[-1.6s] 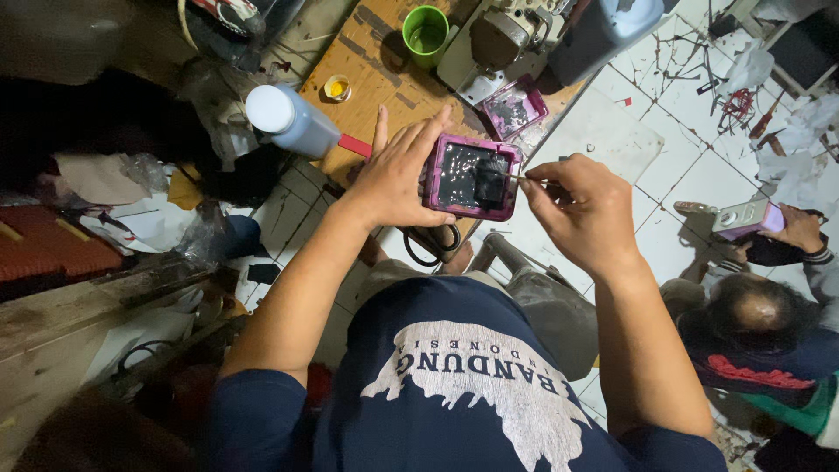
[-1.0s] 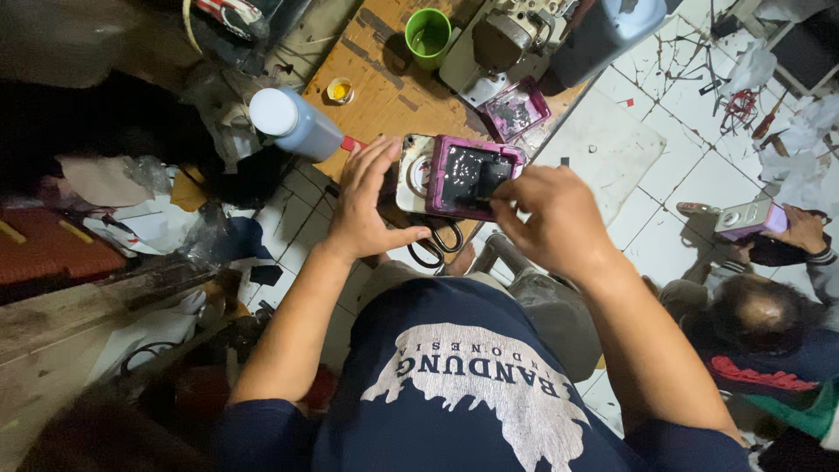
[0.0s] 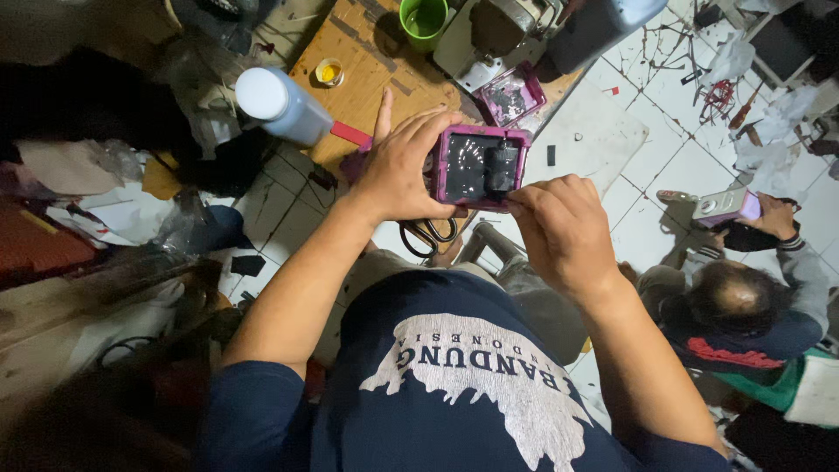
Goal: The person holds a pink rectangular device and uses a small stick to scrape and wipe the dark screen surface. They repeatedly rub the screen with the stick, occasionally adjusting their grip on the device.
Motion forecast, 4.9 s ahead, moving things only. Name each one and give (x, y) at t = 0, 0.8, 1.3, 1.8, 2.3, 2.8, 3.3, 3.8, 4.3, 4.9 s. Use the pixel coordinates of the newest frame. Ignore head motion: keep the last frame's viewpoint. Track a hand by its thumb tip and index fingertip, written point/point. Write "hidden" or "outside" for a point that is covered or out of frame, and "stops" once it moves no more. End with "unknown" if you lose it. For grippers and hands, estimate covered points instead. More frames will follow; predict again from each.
pink rectangular device with dark screen: (481, 168) (493, 170) (500, 175) (503, 175) (510, 173) (511, 181) (513, 183) (514, 190) (511, 193) (507, 191)
small thin stick: (499, 201) (518, 194) (521, 200) (519, 191) (516, 183) (513, 175) (515, 178) (517, 183) hidden hidden
left hand: (457, 206)/(461, 119) (487, 223)/(469, 117) (492, 227)/(477, 120) (494, 230)/(482, 120) (498, 228)/(488, 115) (496, 235)/(492, 121) (496, 239)/(491, 123) (495, 243)/(492, 128) stops
right hand: (513, 202)/(510, 196) (530, 198)/(529, 195) (538, 204)/(531, 202) (511, 202)/(501, 201) (522, 197)/(515, 197) (529, 176)/(522, 169) (529, 178)/(525, 172) (527, 186)/(526, 172) (517, 209)/(520, 207) (523, 177)/(527, 178)

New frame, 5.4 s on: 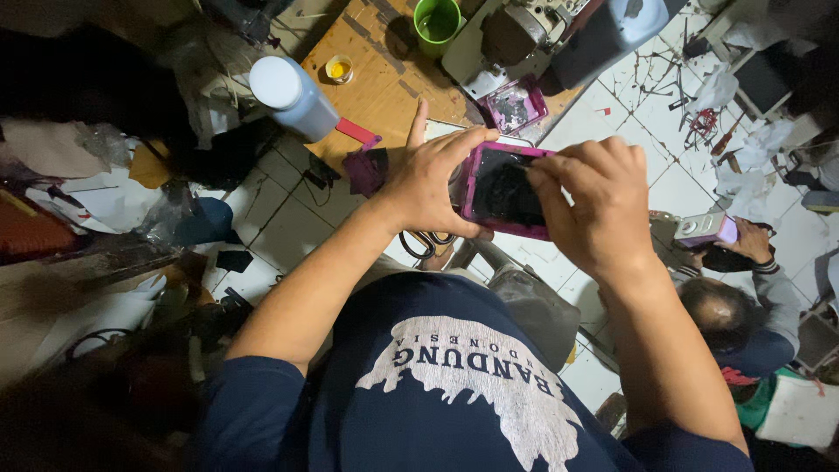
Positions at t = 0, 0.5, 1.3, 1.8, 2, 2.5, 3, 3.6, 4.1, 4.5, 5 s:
small thin stick: (523, 167) hidden hidden hidden hidden hidden hidden hidden hidden (514, 158) (513, 151)
right hand: (531, 172)/(533, 170) (523, 180)/(522, 177) (517, 192)/(521, 197) (528, 179)/(531, 183) (525, 178)/(530, 184) (517, 184)/(519, 188) (518, 176)/(521, 179) (516, 170)/(520, 169) (503, 192)/(507, 194) (523, 165)/(526, 162) (522, 155)/(523, 150)

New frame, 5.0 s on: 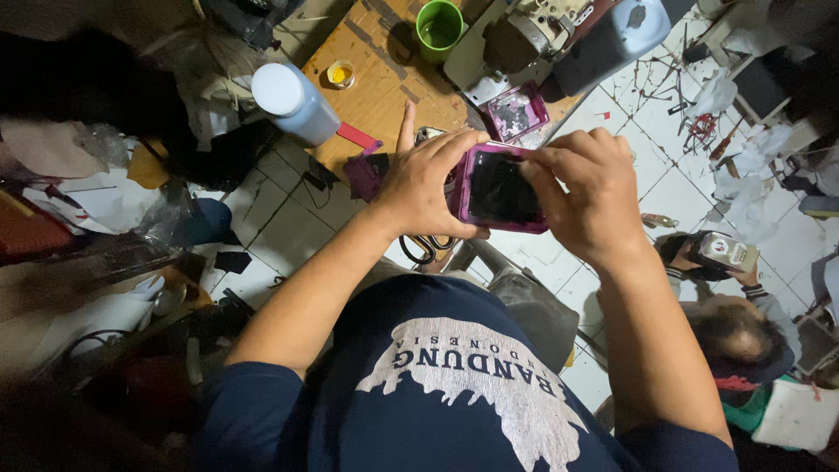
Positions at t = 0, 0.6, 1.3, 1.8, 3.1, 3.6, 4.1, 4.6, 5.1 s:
right hand: (525, 165)/(526, 161) (510, 180)/(510, 181) (508, 186)/(509, 188) (486, 196)/(489, 195) (510, 176)/(516, 178) (512, 178)/(517, 180) (503, 183)/(501, 182) (516, 175)/(518, 176) (502, 191)/(502, 191)

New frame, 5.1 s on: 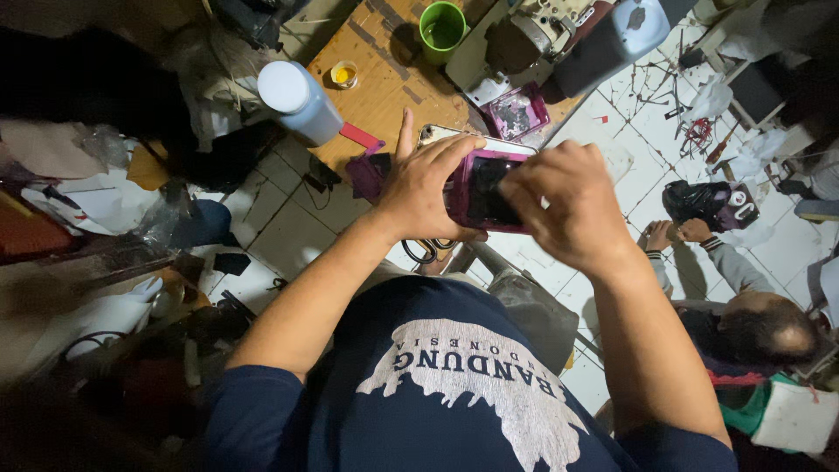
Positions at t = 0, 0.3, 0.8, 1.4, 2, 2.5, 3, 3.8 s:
right hand: (506, 186)/(506, 186) (498, 196)/(500, 197) (494, 194)/(494, 196) (497, 206)/(500, 201) (519, 180)/(520, 176) (502, 187)/(504, 184) (485, 195)/(487, 192) (531, 162)/(532, 162)

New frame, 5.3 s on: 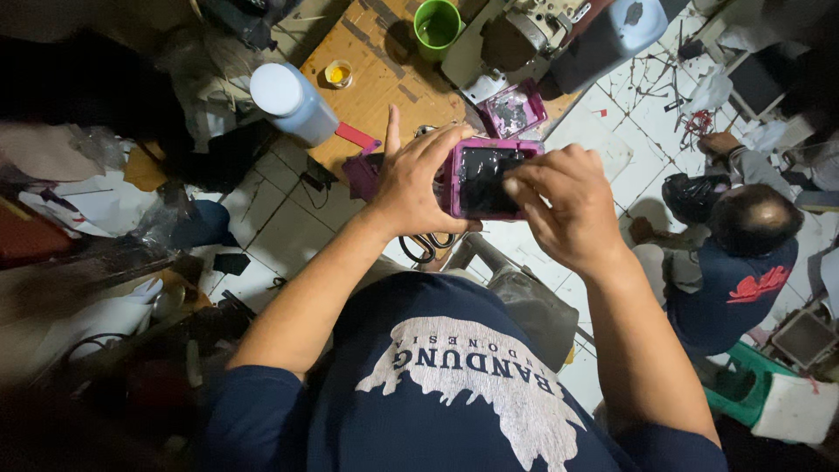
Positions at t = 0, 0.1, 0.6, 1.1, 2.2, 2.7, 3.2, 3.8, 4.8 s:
small thin stick: (501, 182) (503, 184) (511, 196) hidden (506, 167) (527, 155) (500, 201) (528, 207) (567, 217)
left hand: (485, 226)/(474, 134) (486, 227)/(476, 134) (488, 226)/(473, 132) (487, 227)/(479, 134) (481, 227)/(477, 135) (477, 225)/(473, 133) (469, 219)/(467, 131) (474, 225)/(473, 134) (489, 222)/(478, 124)
right hand: (508, 184)/(507, 180) (496, 197)/(495, 193) (520, 191)/(522, 191) (480, 199)/(477, 197) (516, 174)/(514, 169) (542, 163)/(537, 158) (512, 218)/(510, 206) (539, 216)/(541, 208) (591, 221)/(591, 217)

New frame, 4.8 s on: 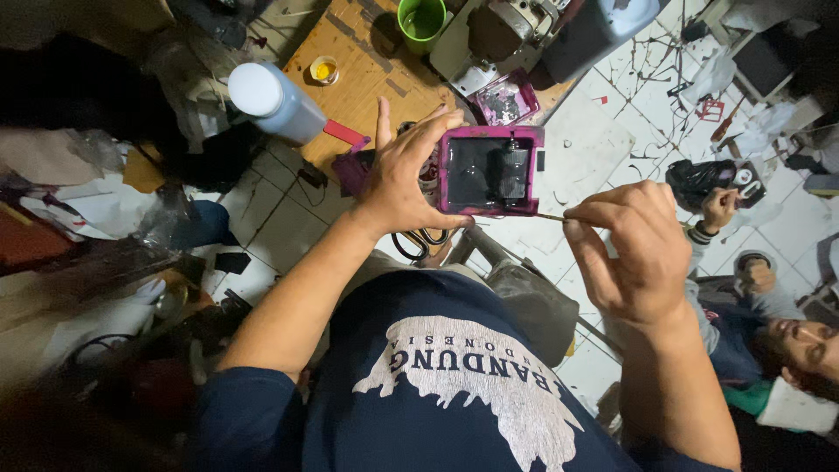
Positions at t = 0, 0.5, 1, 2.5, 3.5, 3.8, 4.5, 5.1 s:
pink rectangular device with dark screen: (489, 170) (493, 174) (496, 184) (504, 201) (503, 210) (504, 211) (497, 200) (493, 190)
small thin stick: (548, 216) (517, 208) (508, 181) (511, 180) (507, 190) (506, 193) (518, 177) (515, 160)
left hand: (475, 220)/(459, 120) (484, 230)/(464, 122) (482, 239)/(470, 129) (482, 254)/(482, 138) (480, 263)/(479, 150) (483, 263)/(485, 153) (476, 253)/(474, 140) (477, 242)/(468, 129)
right hand: (573, 220)/(572, 215) (519, 211)/(535, 207) (519, 183)/(519, 180) (525, 177)/(528, 172) (501, 216)/(519, 212) (515, 195)/(520, 186) (532, 179)/(533, 166) (521, 159)/(526, 161)

